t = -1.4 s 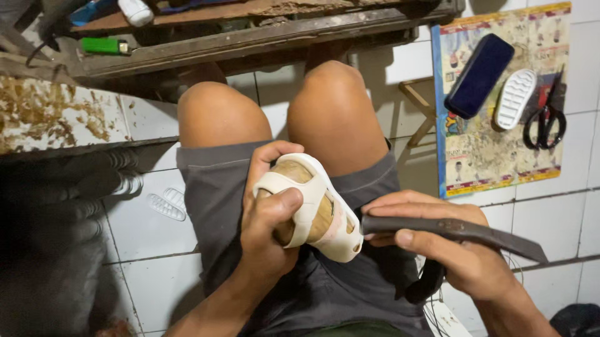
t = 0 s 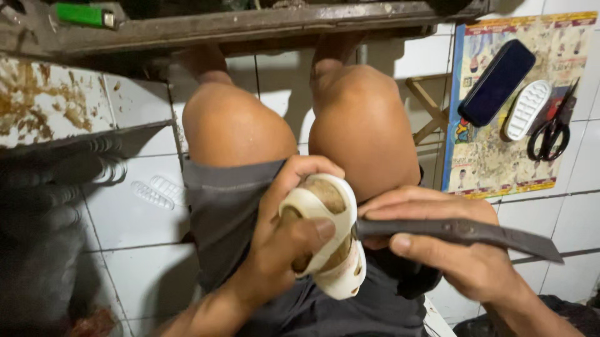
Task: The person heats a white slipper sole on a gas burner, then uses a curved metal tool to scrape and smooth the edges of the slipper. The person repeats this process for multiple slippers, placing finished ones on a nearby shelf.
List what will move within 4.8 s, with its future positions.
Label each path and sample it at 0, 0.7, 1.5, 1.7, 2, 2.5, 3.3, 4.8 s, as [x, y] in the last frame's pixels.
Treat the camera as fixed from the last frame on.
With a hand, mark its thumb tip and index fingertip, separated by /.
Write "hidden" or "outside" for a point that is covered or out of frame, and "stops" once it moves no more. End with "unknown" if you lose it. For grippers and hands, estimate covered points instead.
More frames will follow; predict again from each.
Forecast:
white slipper on a wooden shoe last: [324, 234] [323, 233] [363, 270] [391, 255] [411, 258] [421, 267] [456, 286] outside
dark curved metal cobbler's hammer: [455, 232] [451, 237] [489, 165] [464, 157] [467, 163] [556, 226] stops
left hand: [323, 227]/[336, 178] [329, 237]/[333, 181] outside/[377, 184] outside/[388, 185] outside/[412, 184] outside/[432, 205] [415, 260]/[383, 156] outside/[458, 247]
right hand: [397, 243]/[372, 221] [392, 243]/[375, 220] [451, 162]/[441, 140] [449, 154]/[461, 139] [452, 154]/[471, 136] [407, 311]/[459, 230] [411, 323]/[493, 311] [471, 316]/[440, 247]

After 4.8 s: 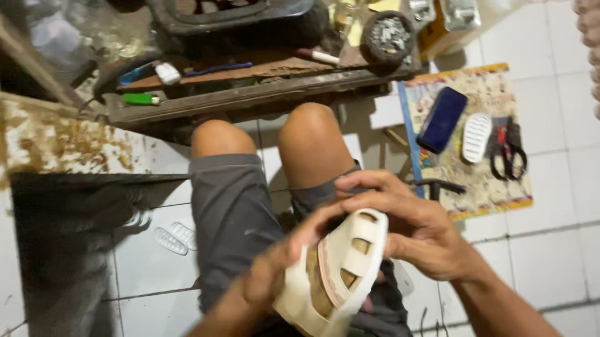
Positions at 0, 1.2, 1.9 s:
white slipper on a wooden shoe last: [336, 271] [287, 213] [285, 216]
dark curved metal cobbler's hammer: [435, 186] [397, 217] [403, 210]
left hand: [300, 247]/[360, 199] [278, 196]/[276, 180] [279, 205]/[273, 184]
right hand: [368, 238]/[342, 195] [370, 229]/[347, 225] [372, 225]/[347, 222]

